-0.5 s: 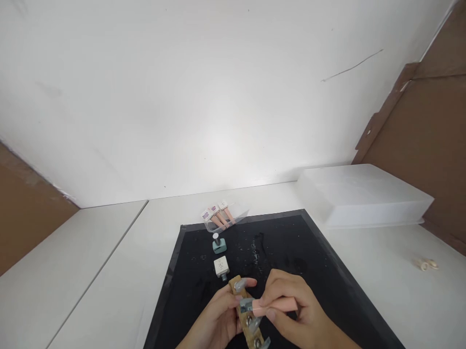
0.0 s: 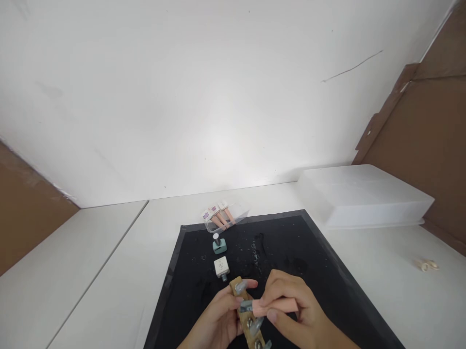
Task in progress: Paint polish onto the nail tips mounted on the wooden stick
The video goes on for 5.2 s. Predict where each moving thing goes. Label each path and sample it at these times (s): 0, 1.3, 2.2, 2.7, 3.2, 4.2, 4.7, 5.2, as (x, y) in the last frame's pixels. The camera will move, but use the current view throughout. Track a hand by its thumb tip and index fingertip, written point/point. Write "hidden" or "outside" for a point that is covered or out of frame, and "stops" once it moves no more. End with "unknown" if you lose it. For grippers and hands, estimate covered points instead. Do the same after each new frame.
wooden stick with nail tips: (248, 315) (246, 324) (246, 321) (248, 321) (238, 307) (226, 293) (234, 300) (234, 305)
pink-handled nail polish brush: (272, 306) (279, 287) (277, 285) (277, 284) (280, 280) (285, 291) (282, 302) (285, 293)
left hand: (244, 297)/(254, 283) (243, 306)/(257, 291) (234, 285)/(254, 279) (245, 318)/(255, 291) (247, 313)/(240, 292) (236, 286)/(233, 276) (237, 289)/(244, 280) (236, 295)/(243, 283)
right hand: (266, 309)/(261, 313) (277, 279)/(273, 292) (277, 267)/(271, 284) (282, 265)/(268, 280) (278, 274)/(272, 281) (283, 277)/(270, 312) (266, 300)/(259, 316) (270, 280)/(277, 321)

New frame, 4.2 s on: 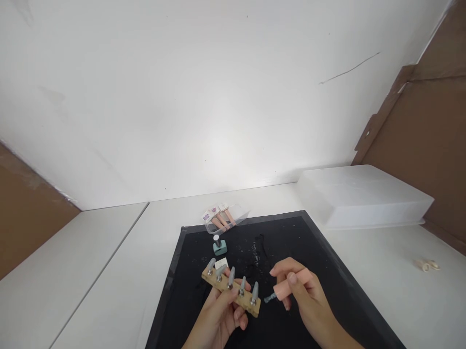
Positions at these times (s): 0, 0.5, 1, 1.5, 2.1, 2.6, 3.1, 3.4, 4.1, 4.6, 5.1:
wooden stick with nail tips: (231, 289) (239, 296) stops
pink-handled nail polish brush: (288, 285) (286, 294) (288, 286) (285, 287) (287, 285) (286, 286) (287, 288) (285, 303) (286, 289) stops
left hand: (241, 282)/(237, 273) (242, 285)/(248, 277) (240, 291)/(247, 280) (242, 290)/(247, 278) (244, 291)/(246, 279) (246, 292)/(245, 277) (246, 293)/(246, 277) (247, 290)/(245, 272) (247, 295)/(245, 276) stops
right hand: (287, 271)/(274, 305) (271, 293)/(264, 308) (274, 275)/(282, 314) (270, 277)/(278, 310) (273, 276)/(286, 314) (271, 277)/(285, 316) (271, 282)/(282, 313) (269, 300)/(275, 329) (270, 284)/(280, 315) (271, 282)/(278, 311) (272, 282)/(281, 313)

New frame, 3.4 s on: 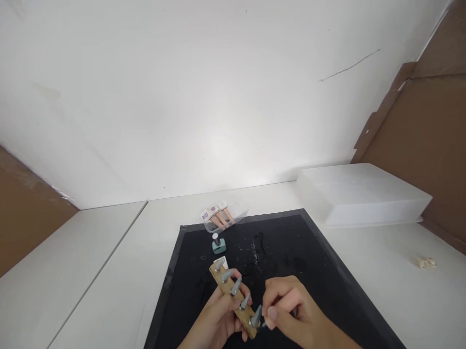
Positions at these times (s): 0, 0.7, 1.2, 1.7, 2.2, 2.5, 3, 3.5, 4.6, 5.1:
pink-handled nail polish brush: (280, 308) (281, 293) (282, 293) (283, 292) (282, 297) (280, 293) (280, 293) (280, 292) (279, 294) (278, 295)
left hand: (242, 294)/(240, 275) (242, 299)/(240, 279) (243, 299)/(242, 279) (243, 299)/(241, 280) (246, 302)/(241, 281) (247, 303)/(241, 282) (248, 305)/(243, 283) (248, 304)/(244, 284) (249, 304)/(245, 285) (253, 302)/(251, 290)
right hand: (263, 305)/(270, 336) (265, 288)/(274, 320) (266, 286)/(273, 316) (267, 286)/(276, 319) (267, 289)/(277, 323) (265, 285)/(277, 321) (265, 283)/(279, 320) (265, 283)/(277, 317) (264, 285)/(278, 319) (263, 289)/(278, 316)

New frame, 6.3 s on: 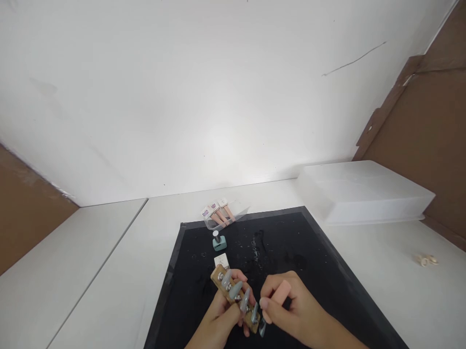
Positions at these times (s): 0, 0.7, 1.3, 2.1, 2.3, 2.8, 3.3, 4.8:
pink-handled nail polish brush: (276, 302) (279, 286) (280, 288) (277, 293) (283, 286) (279, 289) (276, 297) (280, 286)
left hand: (249, 295)/(246, 284) (247, 301)/(242, 282) (239, 298)/(240, 276) (240, 295)/(242, 275) (238, 295)/(242, 277) stops
right hand: (260, 297)/(271, 322) (264, 278)/(279, 308) (265, 280)/(272, 312) (261, 283)/(266, 317) (266, 275)/(274, 312) (263, 279)/(270, 313) (260, 293)/(260, 317) (274, 281)/(268, 311)

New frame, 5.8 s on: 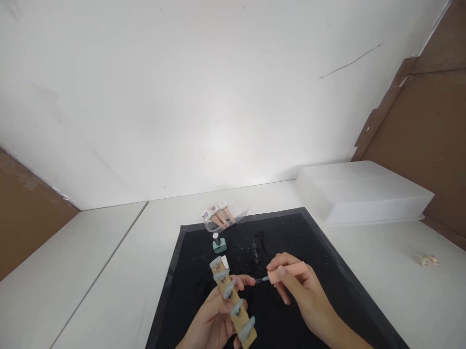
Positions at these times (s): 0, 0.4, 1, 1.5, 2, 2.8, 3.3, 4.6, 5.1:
wooden stick with nail tips: (234, 302) (233, 310) (236, 309) (237, 299) (235, 293) (238, 295) (237, 296) (233, 291) (237, 293)
pink-handled nail polish brush: (283, 273) (282, 271) (291, 265) (289, 265) (288, 271) (287, 278) (286, 275) (289, 285) (285, 284)
left hand: (237, 299)/(243, 287) (239, 313)/(252, 289) (242, 308)/(257, 283) (242, 295)/(252, 276) (241, 288)/(248, 273) (242, 290)/(247, 289) (243, 291)/(247, 289) (242, 287)/(243, 284) (248, 289)/(247, 290)
right hand: (277, 264)/(270, 288) (277, 263)/(273, 288) (284, 255)/(272, 272) (283, 257)/(273, 280) (282, 263)/(274, 288) (274, 269)/(275, 303) (275, 266)/(276, 300) (278, 275)/(280, 300) (273, 275)/(280, 303)

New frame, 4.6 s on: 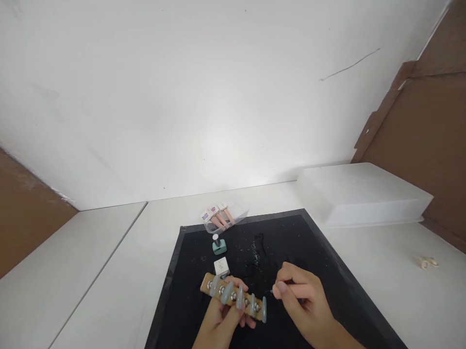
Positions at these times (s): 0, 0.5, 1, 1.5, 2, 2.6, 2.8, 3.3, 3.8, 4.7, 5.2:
wooden stick with nail tips: (234, 297) (238, 299) (240, 296) (239, 301) (242, 302) (244, 305) (243, 308) (242, 312) (234, 308) (191, 275) (193, 278)
pink-handled nail polish brush: (291, 291) (287, 290) (285, 302) (286, 294) (280, 305) (279, 302) (281, 287) (277, 275) (264, 278) (244, 298) (241, 296)
left hand: (244, 292)/(244, 289) (249, 294)/(248, 295) (251, 291)/(249, 292) (249, 295)/(246, 296) (251, 299)/(250, 296) (254, 301)/(252, 301) (253, 304)/(252, 303) (250, 309)/(253, 311) (240, 303)/(246, 304) (198, 273)/(201, 268) (200, 275)/(203, 270)
right hand: (279, 281)/(282, 306) (274, 281)/(281, 309) (271, 293)/(280, 317) (275, 284)/(277, 316) (265, 306)/(260, 313) (264, 297)/(260, 310) (271, 281)/(266, 295) (266, 271)/(261, 282) (260, 280)/(251, 274) (249, 301)/(245, 310) (245, 299)/(239, 306)

